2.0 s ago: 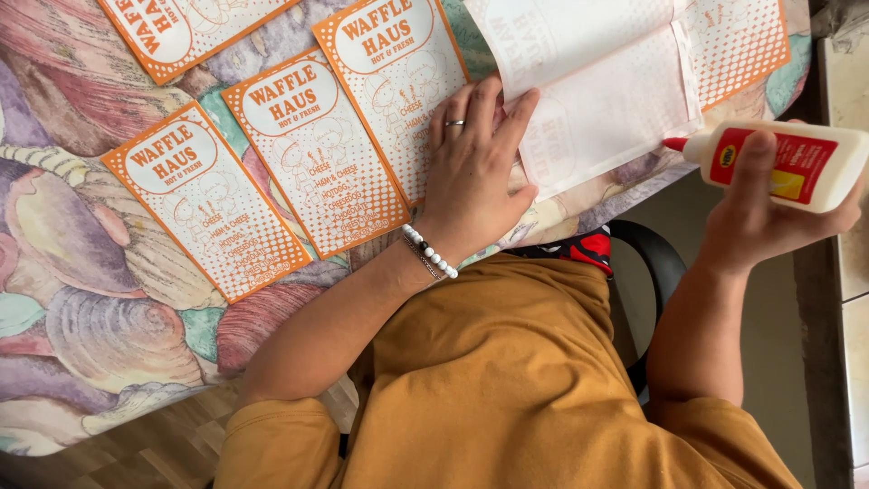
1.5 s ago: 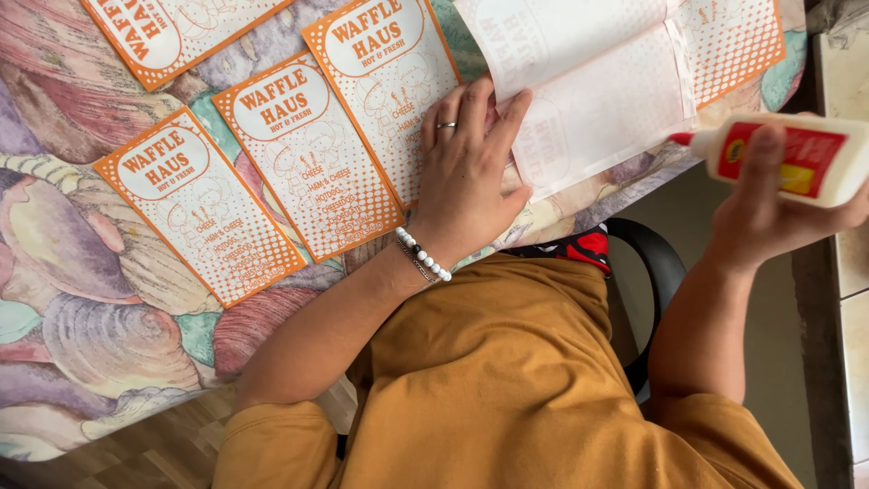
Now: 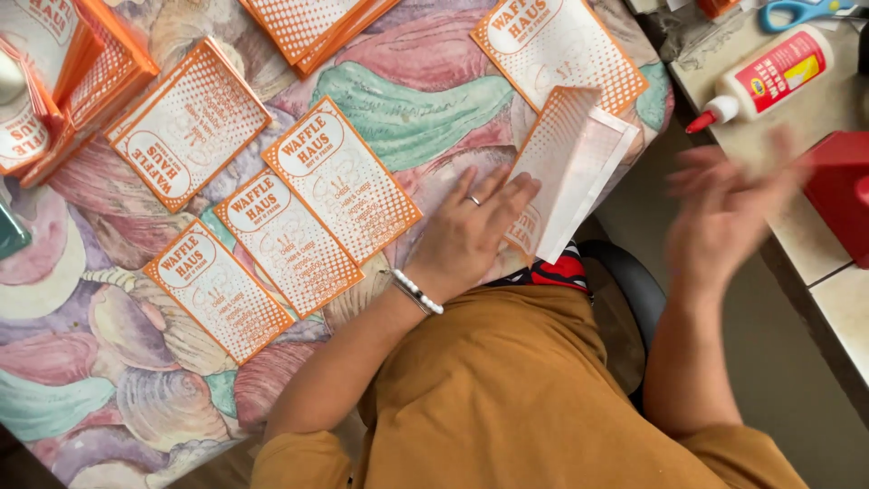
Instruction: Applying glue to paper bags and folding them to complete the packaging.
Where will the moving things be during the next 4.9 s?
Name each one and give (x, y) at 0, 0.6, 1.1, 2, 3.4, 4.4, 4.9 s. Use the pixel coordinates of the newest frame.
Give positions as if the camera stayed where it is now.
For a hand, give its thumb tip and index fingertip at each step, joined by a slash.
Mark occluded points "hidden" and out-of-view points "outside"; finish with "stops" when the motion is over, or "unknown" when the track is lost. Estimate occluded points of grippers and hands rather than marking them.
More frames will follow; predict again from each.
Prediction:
orange and white Waffle Haus paper bag: (563, 174) (540, 238) (470, 259) (371, 275) (435, 240) (476, 216) (487, 209)
left hand: (538, 257)/(535, 190) (515, 226)/(496, 173) (416, 258)/(418, 247) (374, 291)/(323, 235) (313, 246)/(314, 238) (477, 276)/(454, 224) (479, 272)/(453, 225)
right hand: (726, 164)/(749, 139) (569, 250)/(657, 152) (518, 234)/(616, 142) (399, 246)/(434, 130) (513, 179)/(594, 86) (473, 220)/(458, 176) (561, 192)/(576, 158)

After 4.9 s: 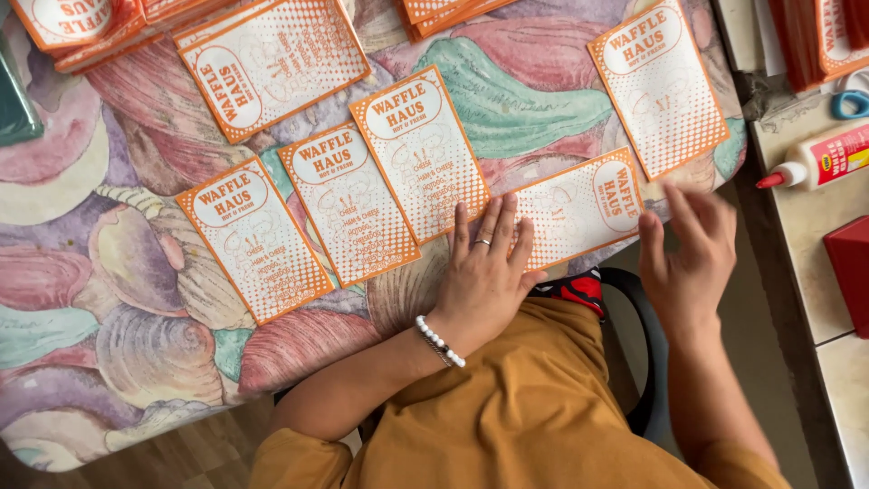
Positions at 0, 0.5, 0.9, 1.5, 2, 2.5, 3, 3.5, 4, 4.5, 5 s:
white glue bottle with red tip: (830, 156) (830, 156) (830, 156) (830, 156) (830, 156) (830, 156) (830, 156) (820, 164) (809, 158) (687, 199) (541, 249)
orange and white Waffle Haus paper bag: (568, 213) (693, 178) (664, 88) (670, 86) (669, 82) (662, 101) stops
orange and white Waffle Haus paper bag: (421, 153) (421, 153) (421, 155) (499, 146) (507, 153) (505, 154) (504, 149) stops
left hand: (546, 272)/(530, 222) (512, 257)/(507, 221) (464, 214)/(468, 207) (540, 206)/(533, 173) (532, 208)/(523, 181) (513, 210)/(502, 200) (503, 225)/(533, 199) (468, 221)/(504, 198) (477, 227)/(493, 189) (482, 239)/(498, 183) (481, 241)/(497, 183)
right hand: (645, 212)/(667, 183) (713, 199)/(810, 108) (699, 89)/outside (607, 113)/(613, 76) (594, 77)/(595, 52) (582, 158)/(604, 107) (535, 240)/(530, 205) (820, 149)/(817, 179) (805, 155)/(813, 160) unknown

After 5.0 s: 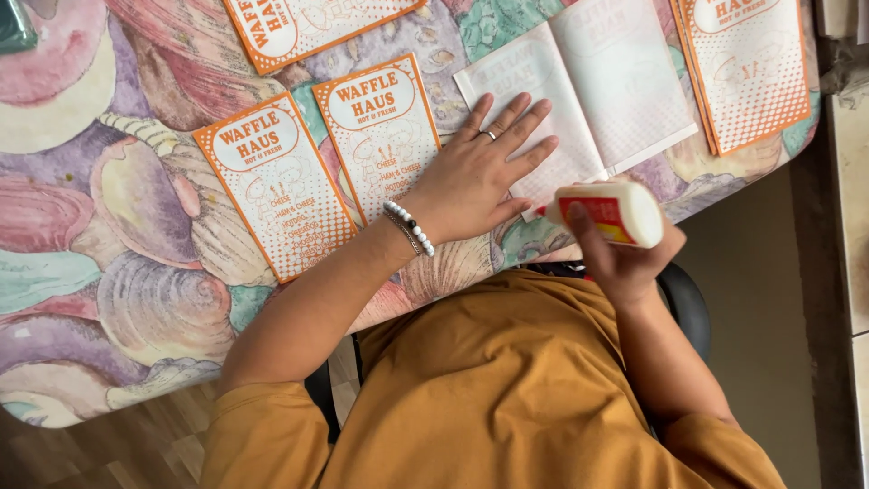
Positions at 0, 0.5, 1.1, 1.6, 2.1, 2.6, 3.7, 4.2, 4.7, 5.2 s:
white glue bottle with red tip: (607, 213) (634, 204) (656, 198) (663, 196) (663, 200) (693, 185) (835, 154) (779, 176) (607, 207) (606, 212)
left hand: (528, 205)/(556, 141) (530, 204)/(557, 140) (528, 203)/(556, 141) (527, 202)/(557, 139) (528, 203)/(557, 139) (527, 203)/(557, 139) (590, 175)/(597, 123) (564, 175)/(576, 128) (522, 196)/(538, 151) (515, 195)/(532, 149)
right hand: (576, 200)/(604, 211) (606, 192)/(622, 214) (629, 189)/(661, 215) (642, 183)/(675, 212) (640, 193)/(696, 222) (670, 177)/(723, 209) (829, 153)/(865, 150) (737, 161)/(765, 164) (569, 203)/(598, 191) (578, 202)/(624, 200)

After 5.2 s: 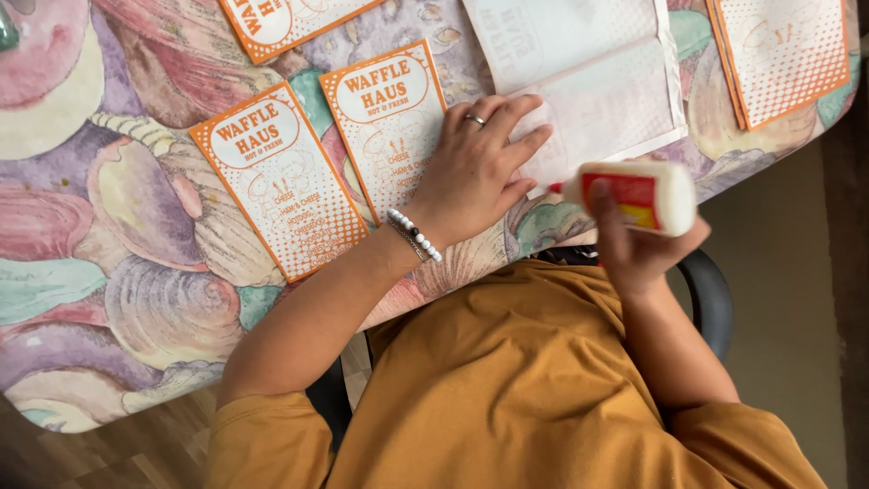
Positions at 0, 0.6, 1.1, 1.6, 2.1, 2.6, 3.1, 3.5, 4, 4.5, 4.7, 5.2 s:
white glue bottle with red tip: (630, 196) (702, 176) (713, 174) (755, 167) (747, 163) (765, 161) (850, 144) outside outside outside stops
orange and white Waffle Haus paper bag: (577, 68) (582, 67) (585, 68) (588, 68) (587, 68) (587, 66) (592, 64) (580, 62) (568, 62) (675, 125) (661, 146) (627, 149)
left hand: (529, 180)/(546, 131) (531, 183)/(547, 131) (531, 183)/(549, 131) (530, 183)/(550, 132) (533, 185)/(550, 133) (531, 184)/(552, 131) (548, 140)/(555, 94) (536, 84)/outside (521, 87)/outside (615, 98)/(618, 110) (617, 191)/(625, 189) (596, 175)/(605, 111)
right hand: (596, 185)/(647, 181) (671, 164)/(725, 196) (679, 166)/(745, 196) (717, 156)/(786, 187) (712, 154)/(787, 183) (729, 147)/(799, 176) (829, 128)/(867, 144) outside outside outside outside (773, 159)/(840, 124)

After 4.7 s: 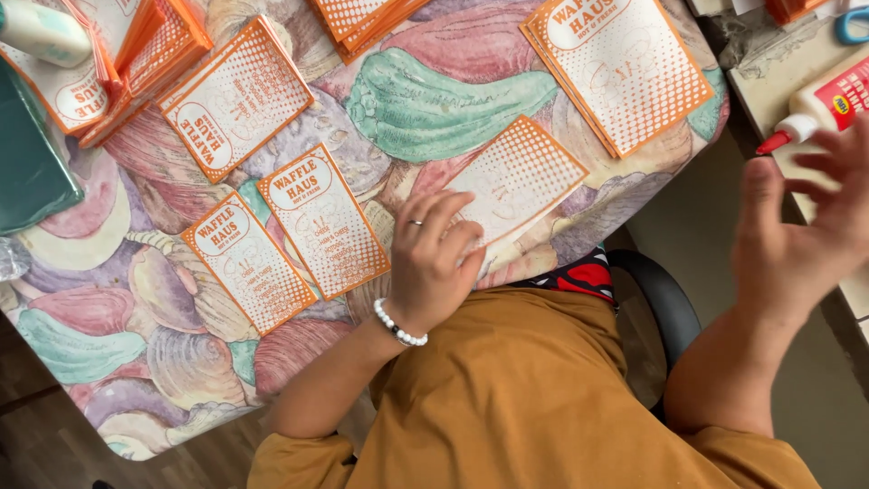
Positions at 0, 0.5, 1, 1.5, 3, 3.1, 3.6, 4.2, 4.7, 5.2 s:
orange and white Waffle Haus paper bag: (505, 190) (507, 190) (520, 207) (511, 227) (477, 206) (471, 228) (518, 199) (517, 200) (522, 193) (513, 189)
left hand: (477, 233)/(474, 232) (489, 215)/(468, 165) (497, 246)/(472, 209) (440, 223)/(441, 212) (365, 236)/(344, 191) (438, 258)/(391, 178) (374, 204)/(377, 192) (364, 201)/(369, 189) (372, 195)/(371, 186) (381, 189)/(354, 156)
right hand: (767, 152)/(834, 130) (629, 181)/(676, 142) (551, 194)/(639, 110) (545, 200)/(668, 118) (489, 220)/(524, 115) (471, 234)/(485, 131) (590, 191)/(677, 92) (589, 172)/(662, 119) (598, 164)/(668, 105) (531, 128)/(535, 119)

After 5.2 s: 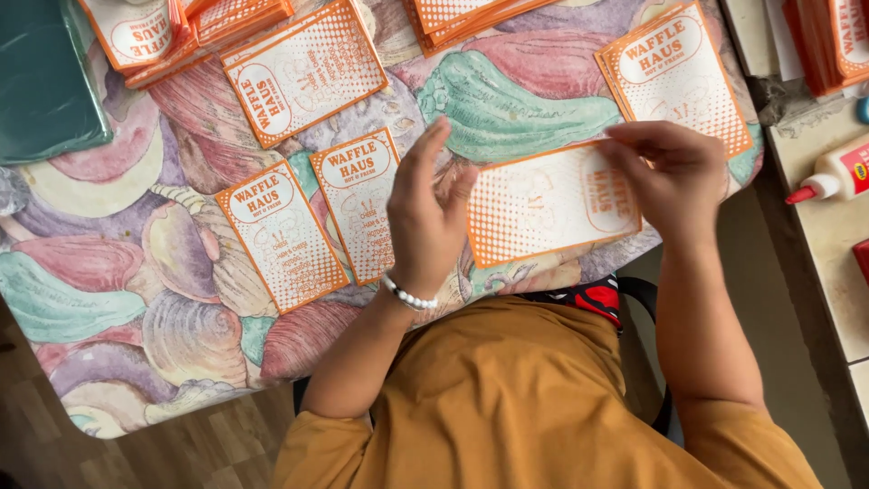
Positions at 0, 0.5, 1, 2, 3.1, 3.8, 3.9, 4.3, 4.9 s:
white glue bottle with red tip: (845, 173) (845, 173) (845, 173) (845, 173) (845, 173) (847, 169) (850, 168) outside (571, 214)
orange and white Waffle Haus paper bag: (554, 202) (534, 195) (539, 197) (678, 87) (688, 64) (679, 76) stops
orange and white Waffle Haus paper bag: (361, 205) (361, 205) (361, 205) (361, 205) (361, 205) (350, 208) (351, 208) (456, 171) (498, 146)
small stack of Waffle Haus bags: (675, 87) (675, 87) (675, 87) (672, 94) (687, 67) (679, 79) stops
left hand: (475, 173)/(456, 136) (521, 239)/(509, 179) (495, 252)/(489, 190) (644, 134)/(606, 98) (544, 188)/(558, 124) (387, 205)/(370, 186) (387, 204)/(362, 171) (485, 173)/(460, 133) (448, 175)/(449, 132)
right hand: (605, 143)/(612, 135) (511, 196)/(508, 164) (584, 157)/(576, 129) (700, 95)/(778, 3) (725, 80)/(768, 7) (864, 149)/(844, 179) (846, 146)/(841, 171) outside (552, 202)/(537, 173)

